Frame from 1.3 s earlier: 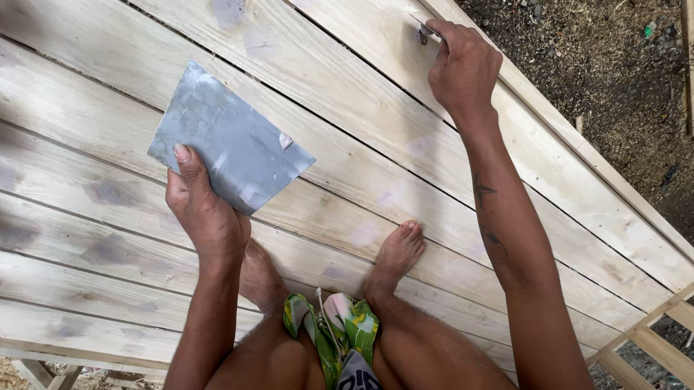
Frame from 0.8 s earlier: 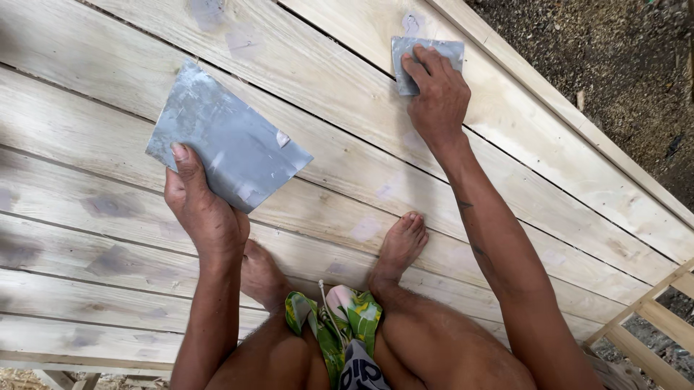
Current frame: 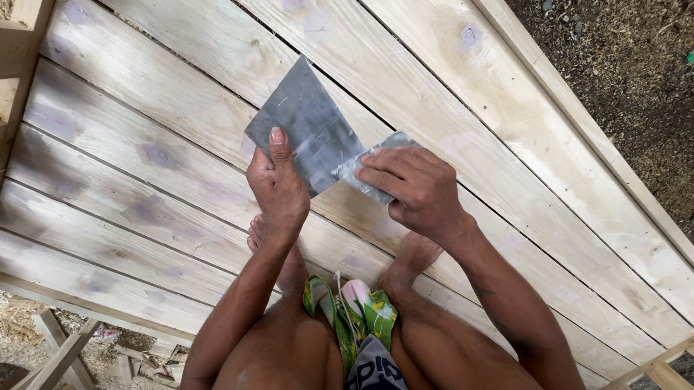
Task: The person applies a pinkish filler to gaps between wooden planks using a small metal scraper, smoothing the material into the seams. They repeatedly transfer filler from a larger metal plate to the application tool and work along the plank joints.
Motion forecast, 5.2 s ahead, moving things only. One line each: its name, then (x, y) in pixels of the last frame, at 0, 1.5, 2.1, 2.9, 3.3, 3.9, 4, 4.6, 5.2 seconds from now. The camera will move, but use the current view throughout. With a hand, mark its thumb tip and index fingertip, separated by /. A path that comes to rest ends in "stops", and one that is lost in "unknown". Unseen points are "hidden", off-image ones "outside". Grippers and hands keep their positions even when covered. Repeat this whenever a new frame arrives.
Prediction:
large metal plate: (305, 127) (290, 122) (325, 140) (301, 153) (256, 113) (308, 137) (306, 142) (266, 128) (195, 131)
small metal scraper: (380, 168) (465, 110) (372, 164) (362, 215) (345, 232) (384, 217) (398, 202) (421, 169) (378, 204)
left hand: (275, 131)/(297, 144) (250, 130)/(274, 121) (286, 145)/(314, 176) (258, 167)/(287, 204) (207, 139)/(256, 153) (239, 163)/(283, 123) (239, 168)/(281, 127) (201, 161)/(245, 155) (157, 171)/(169, 126)
right hand: (388, 179)/(365, 171) (461, 116)/(451, 95) (353, 176)/(352, 168) (344, 230)/(340, 225) (340, 237)/(331, 229) (377, 244)/(382, 239) (382, 228)/(391, 225) (411, 171)/(407, 169) (394, 194)/(378, 195)

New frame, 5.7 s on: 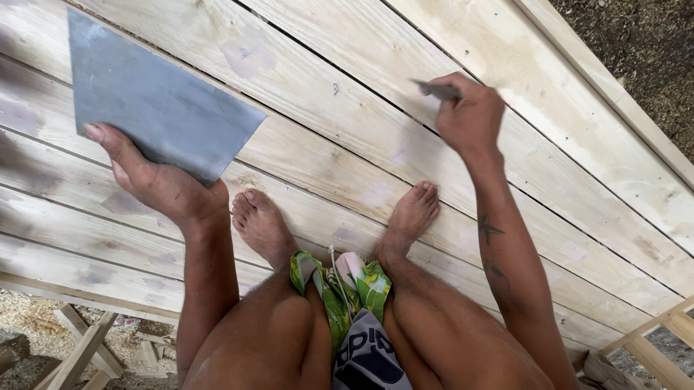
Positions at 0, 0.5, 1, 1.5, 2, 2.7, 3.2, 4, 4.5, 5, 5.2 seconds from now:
large metal plate: (161, 104) (172, 107) (173, 104) (174, 108) (195, 96) (194, 104) (199, 100) (178, 100) (239, 109) (318, 121) (386, 48)
small metal scraper: (438, 90) (339, 77) (331, 131) (489, 59) (473, 72) (506, 19) (489, 48) (531, 87) (585, 118) (577, 125) (598, 116)
left hand: (82, 133)/(113, 106) (89, 134)/(140, 103) (90, 135)/(143, 102) (109, 133)/(139, 99) (132, 113)/(155, 87) (121, 124)/(158, 94) (130, 107)/(165, 83) (127, 116)/(132, 80) unknown
right hand: (449, 93)/(429, 80) (354, 89)/(345, 76) (342, 127)/(340, 123) (499, 70)/(492, 54) (462, 89)/(461, 61) (512, 33)/(507, 18) (487, 62)/(483, 37) (543, 95)/(536, 84) (590, 138)/(593, 118) (585, 142)/(586, 124) (602, 128)/(605, 115)

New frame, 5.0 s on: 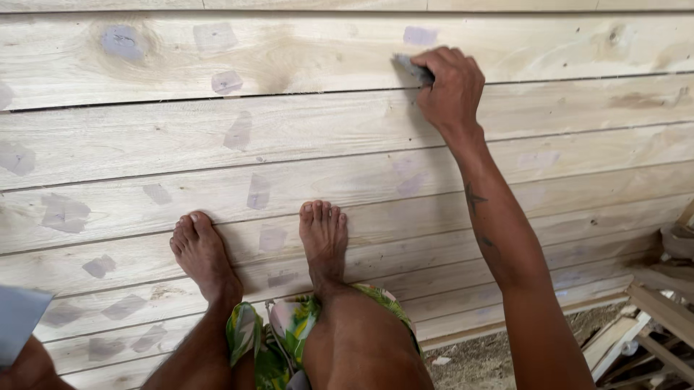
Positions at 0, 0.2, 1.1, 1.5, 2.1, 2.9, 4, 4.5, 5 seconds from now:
large metal plate: (16, 321) (35, 222) (142, 155) (171, 164) (173, 163) (200, 161) (191, 155) (218, 134) (186, 156)
small metal scraper: (414, 69) (430, 46) (422, 107) (433, 90) (437, 109) (427, 123) (425, 114) (335, 200) (312, 176)
left hand: outside outside (84, 147)/(125, 133) (119, 152)/(151, 137) (123, 156)/(153, 145) (149, 143)/(176, 127) (138, 142)/(163, 123) (177, 138)/(187, 116) (134, 168)/(154, 137)
right hand: (438, 78)/(419, 64) (447, 53)/(433, 41) (423, 125)/(408, 95) (441, 99)/(427, 82) (436, 116)/(429, 107) (427, 121)/(420, 111) (435, 128)/(429, 110) (336, 205)/(334, 200) (313, 182)/(296, 174)

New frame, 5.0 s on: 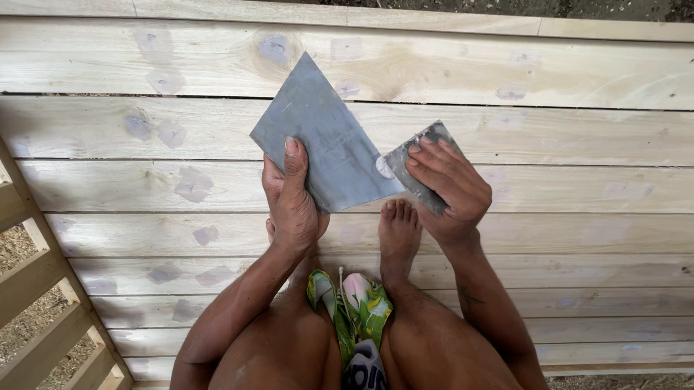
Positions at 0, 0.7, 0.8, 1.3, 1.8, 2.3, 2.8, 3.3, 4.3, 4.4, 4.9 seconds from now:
large metal plate: (323, 139) (310, 130) (277, 110) (298, 118) (306, 127) (297, 119) (410, 133) (390, 89) outside outside (565, 31)
small metal scraper: (425, 166) (398, 209) (459, 179) (493, 164) (477, 174) (485, 175) (451, 244) (458, 217) outside outside outside
left hand: (291, 143)/(296, 121) (284, 129)/(283, 118) (261, 123)/(259, 111) (276, 117)/(276, 107) (281, 123)/(283, 112) (268, 115)/(271, 99) (387, 127)/(387, 110) (365, 90)/(376, 73) outside/(652, 12) outside/(659, 25) (480, 137)/(463, 129)
right hand: (423, 172)/(413, 162) (397, 205)/(394, 202) (467, 181)/(457, 169) (488, 177)/(490, 147) (496, 182)/(492, 157) (493, 181)/(488, 166) (434, 259)/(436, 248) (411, 235)/(424, 220) outside outside outside

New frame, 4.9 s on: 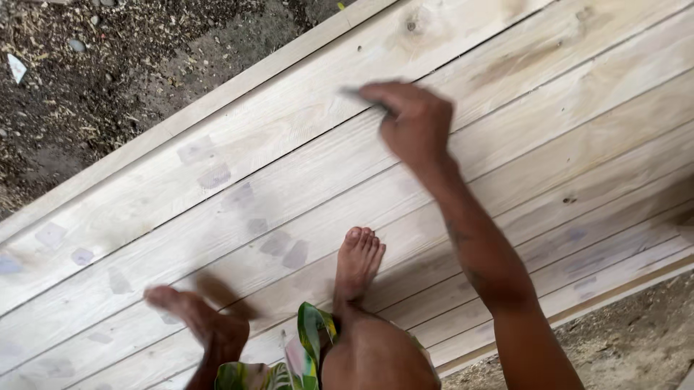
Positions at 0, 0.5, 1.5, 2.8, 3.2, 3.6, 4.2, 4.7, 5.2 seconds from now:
large metal plate: (24, 242) (45, 256) (279, 143) (233, 161) (166, 138) (206, 137) (166, 100) (190, 83) (233, 119)
small metal scraper: (371, 100) (422, 46) (336, 152) (339, 226) (347, 184) (312, 193) (370, 58) (374, 84) (328, 173)
left hand: (191, 246)/(181, 241) (197, 209)/(190, 205) (237, 143)/(267, 156) (137, 177)/(207, 136) (78, 168)/(153, 136) (156, 160)/(199, 160) (102, 111)/(149, 117) (127, 87)/(173, 90) (173, 124)/(220, 115)
right hand: (382, 102)/(359, 94) (419, 54)/(405, 34) (329, 160)/(315, 151) (337, 231)/(335, 234) (354, 180)/(333, 172) (291, 203)/(286, 194) (385, 66)/(363, 49) (374, 102)/(355, 78) (333, 173)/(321, 164)

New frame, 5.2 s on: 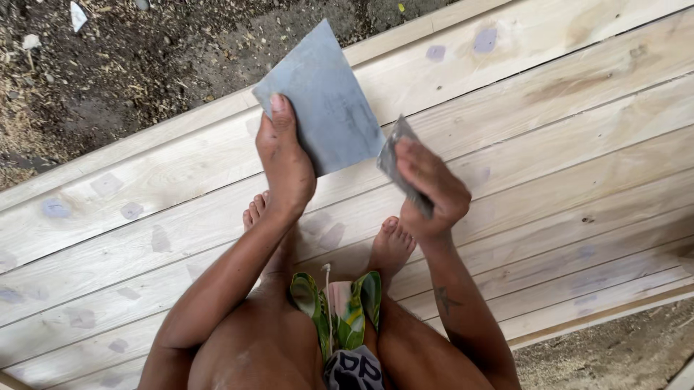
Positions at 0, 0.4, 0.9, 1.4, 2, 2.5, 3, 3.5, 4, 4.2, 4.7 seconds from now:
large metal plate: (321, 104) (334, 132) (336, 116) (246, 76) (301, 78) (298, 97) (346, 125) (288, 87) (340, 128) (331, 132) (318, 114)
small metal scraper: (403, 165) (405, 186) (427, 172) (447, 103) (431, 111) (423, 115) (395, 137) (384, 218) (415, 216) (425, 201) (420, 178)
left hand: (274, 102)/(304, 98) (282, 123)/(318, 114) (297, 129)/(313, 122) (186, 87)/(228, 84) (253, 66)/(278, 91) (250, 84)/(280, 98) (309, 120)/(325, 150) (236, 102)/(275, 87) (272, 129)/(320, 105) (260, 131)/(313, 107) (265, 130)/(295, 128)
right hand: (406, 165)/(401, 155) (402, 185)/(400, 179) (411, 179)/(408, 168) (463, 120)/(446, 95) (428, 129)/(421, 96) (442, 127)/(430, 103) (389, 144)/(377, 130) (373, 223)/(374, 217) (402, 234)/(410, 232) (412, 202)/(414, 199) (400, 196)/(400, 180)

